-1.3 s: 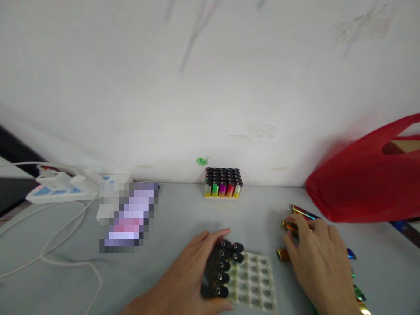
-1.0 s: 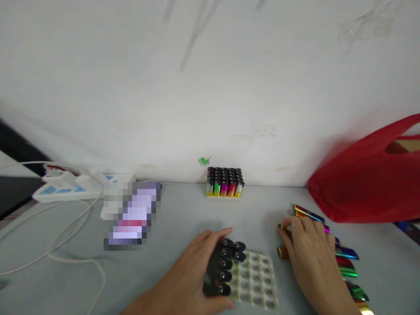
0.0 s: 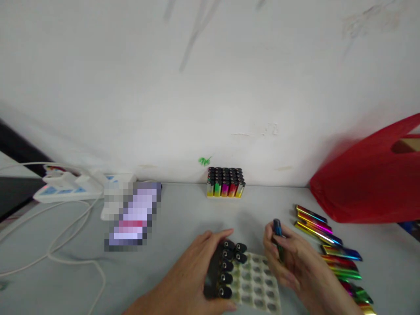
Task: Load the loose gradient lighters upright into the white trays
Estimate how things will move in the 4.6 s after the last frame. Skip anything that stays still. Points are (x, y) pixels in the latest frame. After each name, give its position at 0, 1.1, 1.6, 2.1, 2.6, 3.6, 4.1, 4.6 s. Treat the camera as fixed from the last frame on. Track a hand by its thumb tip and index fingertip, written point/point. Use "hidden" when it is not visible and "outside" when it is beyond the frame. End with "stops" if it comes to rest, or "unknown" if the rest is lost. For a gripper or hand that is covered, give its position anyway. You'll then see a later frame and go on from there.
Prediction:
blue and gold gradient lighter: (279, 238) (301, 249) (295, 242) (288, 240) (265, 272) (248, 277) (241, 268) (241, 268)
right hand: (272, 232)/(269, 242) (291, 223)/(301, 270) (290, 219)/(295, 262) (281, 223)/(284, 257) (260, 270)/(249, 256) (250, 291)/(236, 274) (252, 274)/(247, 257) (291, 219)/(304, 204)

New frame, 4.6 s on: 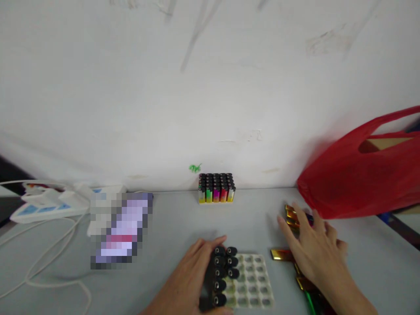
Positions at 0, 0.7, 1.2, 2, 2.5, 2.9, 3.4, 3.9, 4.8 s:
magenta and gold gradient lighter: (293, 217) (259, 233) (272, 228) (274, 238) (277, 243) (274, 245) (269, 244) (247, 293) (236, 287)
right hand: (282, 219)/(294, 204) (257, 237)/(247, 227) (264, 226)/(257, 222) (269, 223)/(271, 256) (269, 225)/(281, 263) (264, 228)/(277, 264) (261, 228)/(260, 252) (243, 311)/(236, 291) (263, 233)/(260, 228)

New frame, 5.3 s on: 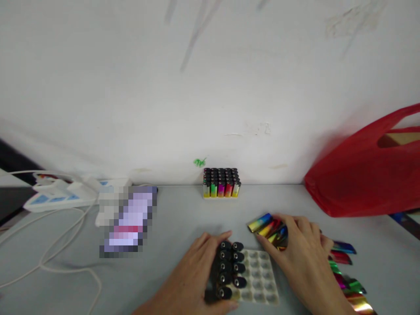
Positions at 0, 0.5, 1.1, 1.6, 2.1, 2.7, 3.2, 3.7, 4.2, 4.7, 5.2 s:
red and gold gradient lighter: (269, 228) (273, 225) (275, 233) (280, 239) (286, 239) (282, 238) (278, 234) (251, 301) (236, 287) (240, 287) (240, 287)
blue and gold gradient lighter: (260, 222) (260, 222) (260, 222) (260, 222) (260, 222) (260, 222) (260, 222) (260, 222) (260, 222) (255, 222) (272, 229)
left hand: (227, 309)/(229, 237) (227, 309)/(230, 237) (227, 308)/(229, 236) (230, 311)/(231, 237) (229, 309)/(230, 237) (227, 308)/(229, 237) (227, 303)/(228, 234) (231, 297)/(229, 235) (229, 293)/(229, 234) (225, 297)/(227, 234) (226, 297)/(228, 234)
right hand: (264, 233)/(274, 217) (271, 228)/(268, 217) (267, 225)/(262, 214) (278, 221)/(266, 227) (287, 217)/(293, 260) (282, 219)/(291, 257) (279, 217)/(272, 244) outside/(249, 294) (245, 295)/(235, 278) (259, 235)/(250, 232) (269, 227)/(260, 216)

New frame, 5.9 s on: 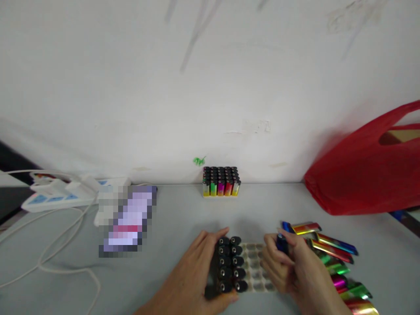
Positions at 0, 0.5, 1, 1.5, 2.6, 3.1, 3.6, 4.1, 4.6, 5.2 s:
blue and gold gradient lighter: (282, 244) (283, 241) (286, 235) (262, 252) (256, 286) stops
copper and gold gradient lighter: (306, 227) (306, 227) (306, 227) (306, 227) (306, 227) (296, 222) (288, 219) (280, 231) (293, 238) (286, 235)
left hand: (224, 296)/(227, 235) (226, 296)/(229, 234) (227, 296)/(228, 231) (227, 295)/(228, 232) (225, 296)/(228, 231) (224, 295)/(227, 231) (225, 296)/(227, 231) (223, 295)/(226, 228) (224, 290)/(233, 235) (224, 290)/(244, 244)
right hand: (274, 226)/(284, 266) (277, 219)/(288, 262) (284, 218)/(283, 253) (259, 236)/(253, 245) (280, 222)/(286, 220) unknown

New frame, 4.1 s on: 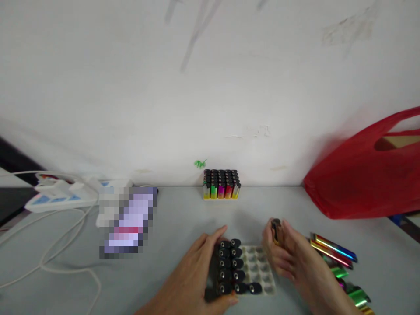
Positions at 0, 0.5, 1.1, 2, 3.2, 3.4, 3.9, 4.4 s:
copper and gold gradient lighter: (277, 233) (290, 241) (284, 237) (254, 260) (252, 274) stops
red and gold gradient lighter: hidden hidden hidden (303, 242) (298, 248) (298, 249) (284, 236) (289, 246)
left hand: (222, 299)/(225, 231) (222, 293)/(233, 238) (223, 293)/(243, 246) (222, 295)/(243, 244) stops
right hand: (277, 218)/(268, 242) (281, 223)/(295, 264) (279, 222)/(291, 260) (253, 244)/(249, 249) (297, 229)/(301, 231) (292, 234)/(298, 232) (271, 231)/(274, 231) (280, 219)/(274, 246)

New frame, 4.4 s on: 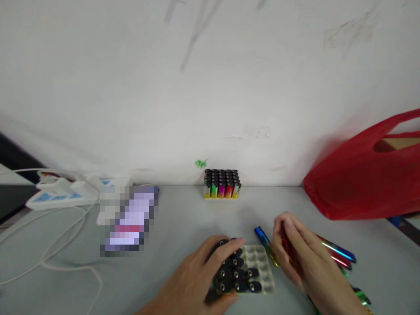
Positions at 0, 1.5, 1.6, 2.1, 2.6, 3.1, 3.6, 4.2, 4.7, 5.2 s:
red and gold gradient lighter: (289, 246) (291, 242) (285, 238) (255, 239) (248, 246) stops
blue and gold gradient lighter: (266, 245) (266, 245) (266, 245) (265, 241) (264, 238) (263, 236) (275, 230) (284, 244) (279, 246) (269, 249)
right hand: (281, 219)/(274, 246) (283, 225)/(292, 260) (281, 222)/(281, 253) (256, 240)/(245, 231) (254, 253)/(236, 234) (263, 235)/(268, 240) (269, 235)/(263, 232) (275, 227)/(288, 265) (271, 231)/(282, 266) (267, 237)/(260, 253)

